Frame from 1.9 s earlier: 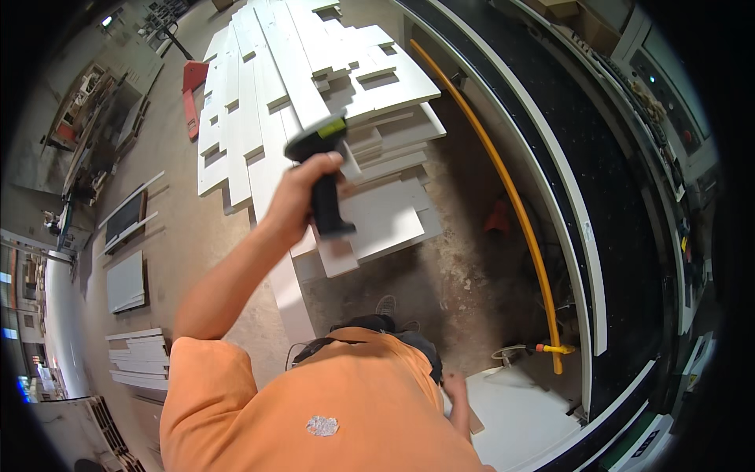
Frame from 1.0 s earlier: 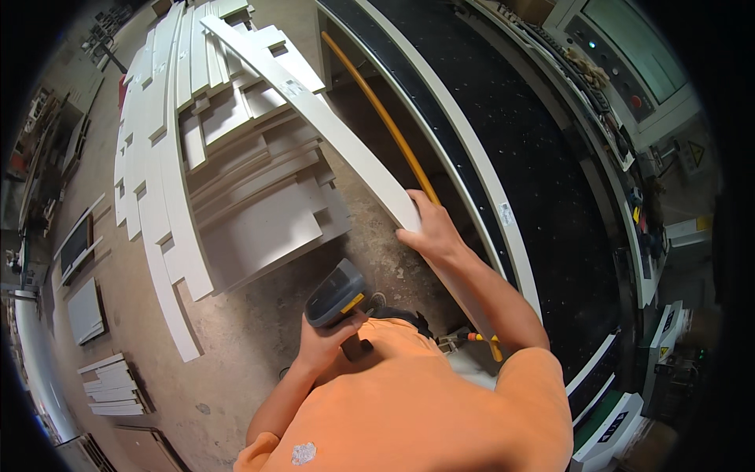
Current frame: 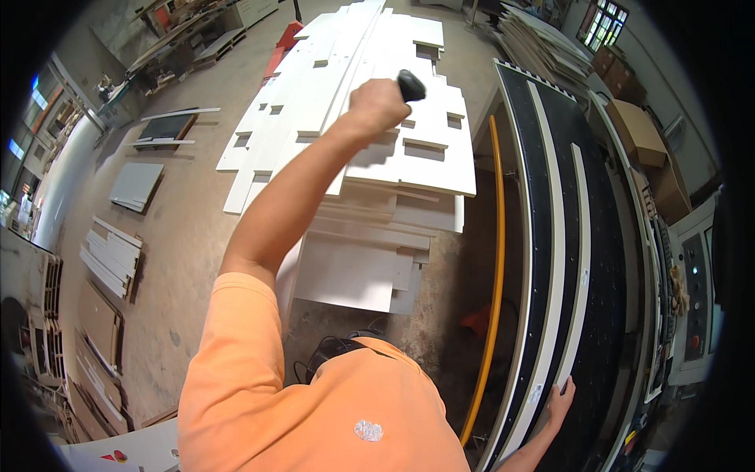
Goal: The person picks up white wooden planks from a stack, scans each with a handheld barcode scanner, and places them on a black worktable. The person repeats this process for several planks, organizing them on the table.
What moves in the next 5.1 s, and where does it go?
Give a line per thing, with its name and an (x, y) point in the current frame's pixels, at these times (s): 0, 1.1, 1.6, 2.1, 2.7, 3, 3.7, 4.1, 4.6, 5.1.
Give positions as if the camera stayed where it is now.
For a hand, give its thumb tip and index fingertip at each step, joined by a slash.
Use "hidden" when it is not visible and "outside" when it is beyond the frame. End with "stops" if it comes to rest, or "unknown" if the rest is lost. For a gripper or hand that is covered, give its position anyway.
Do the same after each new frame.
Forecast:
black handheld barcode scanner: (409, 86) (412, 227) (519, 286) (533, 315) (538, 174) (326, 42) (353, 53) (423, 136) (419, 188) (555, 282)
long white plank: (584, 277) (581, 288) (581, 288) (580, 293) (580, 258) (577, 223) (573, 281) stops
long white plank: hidden (430, 181) (520, 307) (528, 289) (559, 230) (558, 209) (557, 244) stops
extra-long white plank: (557, 248) (557, 248) (557, 248) (557, 248) (568, 232) (565, 208) (565, 255) stops
medium white plank with label: hidden hidden hidden hidden hidden hidden (332, 34) (363, 68) (458, 153) (564, 274)
left hand: (403, 111)/(389, 106) (408, 254)/(399, 245) (524, 298)/(513, 297) (534, 328)/(527, 326) (528, 195)/(513, 186) (336, 56)/(317, 53) (348, 65)/(346, 63) (409, 161)/(399, 154) (407, 209)/(410, 188) (542, 305)/(548, 296)
right hand: (556, 388)/(570, 377) (433, 271)/(433, 257) (497, 375)/(502, 362) (564, 341)/(575, 338) (566, 320)/(581, 316) (538, 297)/(550, 289) (487, 247)/(499, 231) (441, 161)/(420, 167) (476, 226)/(480, 208) (561, 356)/(576, 329)

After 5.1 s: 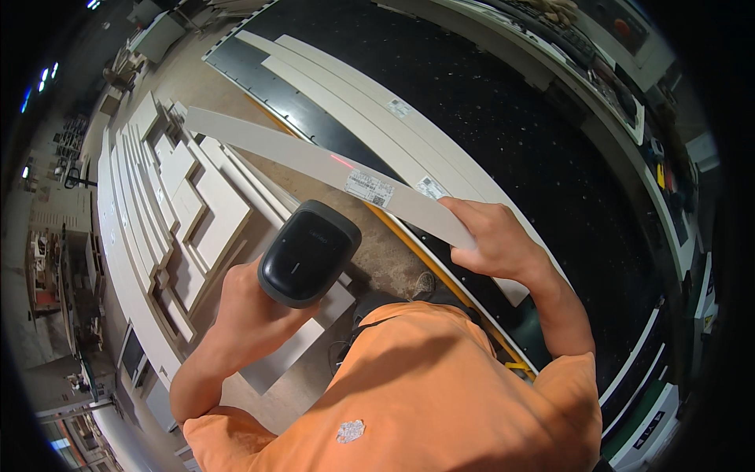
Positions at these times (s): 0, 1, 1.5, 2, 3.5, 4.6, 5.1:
black handheld barcode scanner: (308, 254) (460, 212) (346, 155) (340, 155) (300, 146) (191, 179) (118, 311)
medium white plank with label: (360, 182) (480, 184) (519, 192) (560, 213) (641, 232) hidden hidden
left hand: (316, 293)/(311, 279) (457, 263)/(441, 240) (353, 151)/(356, 154) (345, 153)/(350, 164) (304, 141)/(308, 145) (207, 180)/(210, 183) (130, 315)/(127, 321)
right hand: (460, 245)/(444, 202) (541, 269)/(543, 228) (552, 263)/(554, 235) (570, 235)/(576, 213) (645, 242)/(653, 251) (620, 216)/(622, 213) (564, 148)/(570, 140)

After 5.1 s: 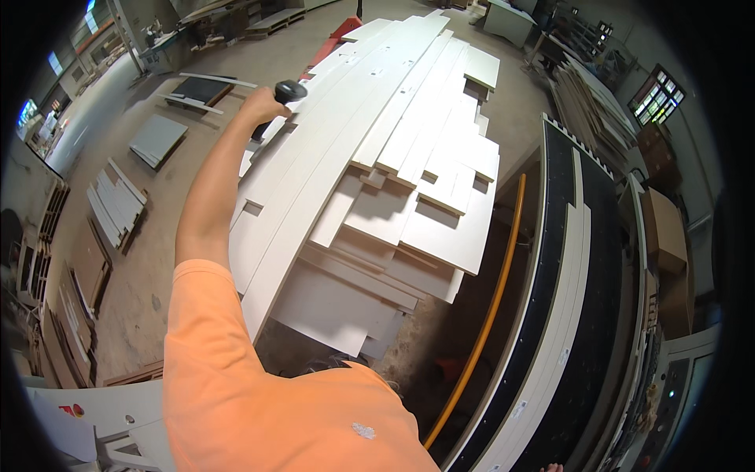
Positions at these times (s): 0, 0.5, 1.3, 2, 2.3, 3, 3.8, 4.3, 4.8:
black handheld barcode scanner: (287, 93) (318, 98) (359, 304) (438, 364) (479, 387) (517, 397) (504, 438) (521, 341) (529, 351)
medium white plank with label: hidden hidden (332, 177) (479, 340) (502, 370) (504, 418) (507, 411) (488, 434) (492, 433)
left hand: (288, 113)/(275, 107) (307, 119)/(302, 111) (344, 340)/(342, 319) (409, 384)/(415, 378) (452, 411)/(459, 400) (500, 421)/(509, 407) (488, 451)/(496, 442) (520, 346)/(512, 353) (529, 353)/(519, 359)
right hand: (555, 463)/(561, 463) (548, 382)/(563, 372) (338, 215)/(325, 220) (478, 401)/(491, 393) (487, 429)/(499, 423) outside outside (487, 471)/(504, 465) (487, 469)/(506, 463)

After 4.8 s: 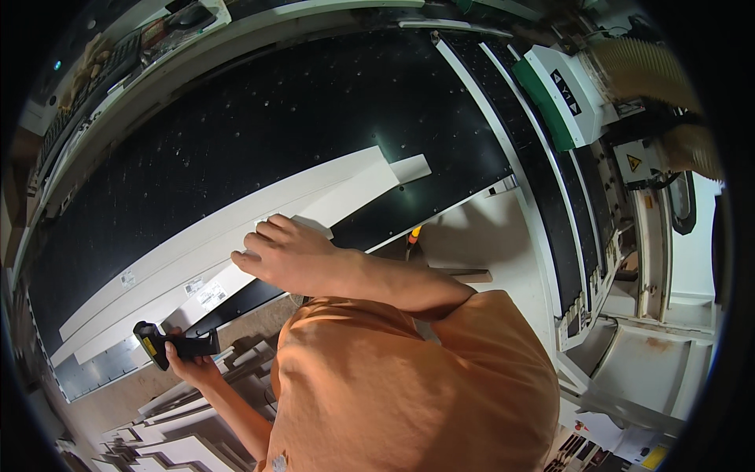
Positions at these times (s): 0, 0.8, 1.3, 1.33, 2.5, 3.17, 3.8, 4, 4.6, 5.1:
black handheld barcode scanner: (162, 343) (190, 283) (216, 304) (218, 303) (220, 265) (223, 260) (236, 250) (248, 242) (294, 259) (311, 324)
medium white plank with label: hidden (336, 25) (283, 49) (282, 54) (288, 123) stops
medium white plank with label: (238, 274) (242, 264) (253, 279) (255, 278) (329, 51) (355, 31) (346, 27) (346, 27) hidden hidden
left hand: (163, 345)/(174, 331) (205, 280)/(195, 271) (237, 300)/(224, 292) (239, 297)/(226, 291) (233, 260)/(229, 259) (233, 258)/(236, 260) (256, 251)/(255, 250) (276, 246)/(268, 246) (313, 289)/(299, 283) (333, 340)/(329, 337)
right hand: (267, 265)/(240, 253) (357, 132)/(358, 117) (283, 57)/(278, 48) (282, 66)/(277, 55) (338, 61)/(329, 51) (376, 35)/(376, 31) (365, 42)/(362, 38) (368, 34)/(368, 29) (311, 368)/(291, 383) (392, 429)/(382, 428)

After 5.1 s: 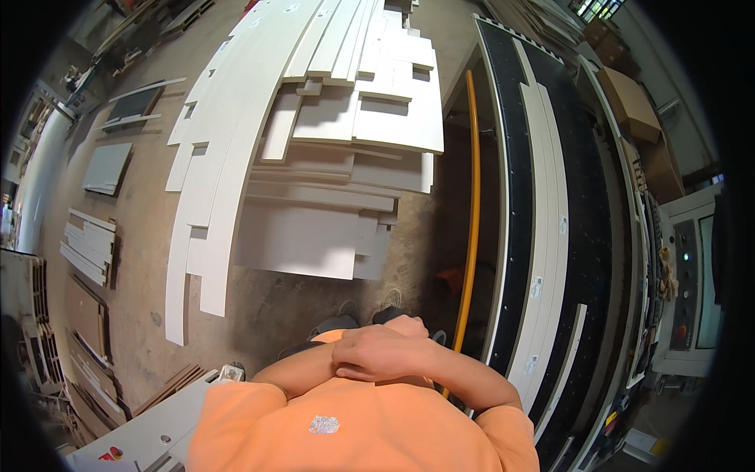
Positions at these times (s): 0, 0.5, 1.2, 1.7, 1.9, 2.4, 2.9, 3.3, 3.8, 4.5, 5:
black handheld barcode scanner: (439, 339) (372, 266) (367, 276) (392, 311) (412, 331) (418, 327) (500, 297) (516, 304) (527, 254) (521, 227) (535, 245)
short white plank with label: hidden (383, 40) (408, 86) (449, 253) (468, 273) (528, 286) (521, 316) (521, 343) (520, 319) (512, 307) (525, 327)
left hand: (414, 346)/(414, 341) (364, 287)/(351, 274) (366, 297)/(356, 288) (380, 335)/(379, 322) (395, 355)/(397, 342) (405, 352)/(410, 339) (510, 321)/(505, 302) (517, 329)/(515, 316) (531, 278)/(527, 267) (530, 247)/(523, 245) (538, 261)/(535, 265)
right hand: (341, 376)/(345, 364) (367, 67)/(388, 54) (426, 121)/(439, 114) (471, 313)/(489, 299) (479, 338)/(499, 322) (498, 343)/(521, 328) (489, 371)/(526, 354) (496, 386)/(528, 356) (482, 379)/(509, 349) (468, 373)/(489, 349) (494, 390)/(517, 367)

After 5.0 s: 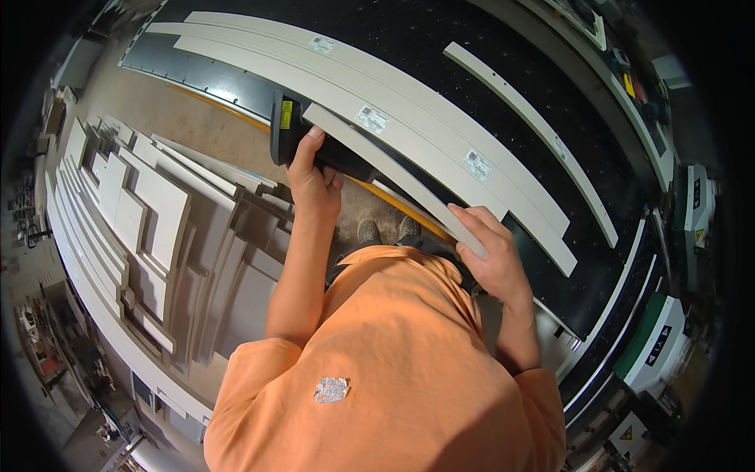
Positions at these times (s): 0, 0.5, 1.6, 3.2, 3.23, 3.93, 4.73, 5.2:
black handheld barcode scanner: (290, 130) (360, 109) (495, 160) (513, 159) (510, 159) (496, 158) (493, 161) (487, 167)
medium white plank with label: hidden hidden (579, 97) (567, 159) stops
short white plank with label: (399, 177) (461, 165) (511, 175) (612, 198) (611, 199) (635, 184) stops
left hand: (313, 130)/(323, 130) (373, 123)/(394, 122) (512, 186)/(502, 171) (527, 180)/(510, 186) (524, 179)/(508, 185) (508, 177)/(495, 180) (502, 180)/(493, 182) (499, 191)/(490, 192)
right hand: (468, 245)/(452, 209) (525, 224)/(520, 198) (576, 101)/(577, 92) (617, 212)/(599, 196) (617, 211)/(599, 196) (637, 199)/(636, 185) (633, 188)/(640, 199) (632, 190)/(639, 195)

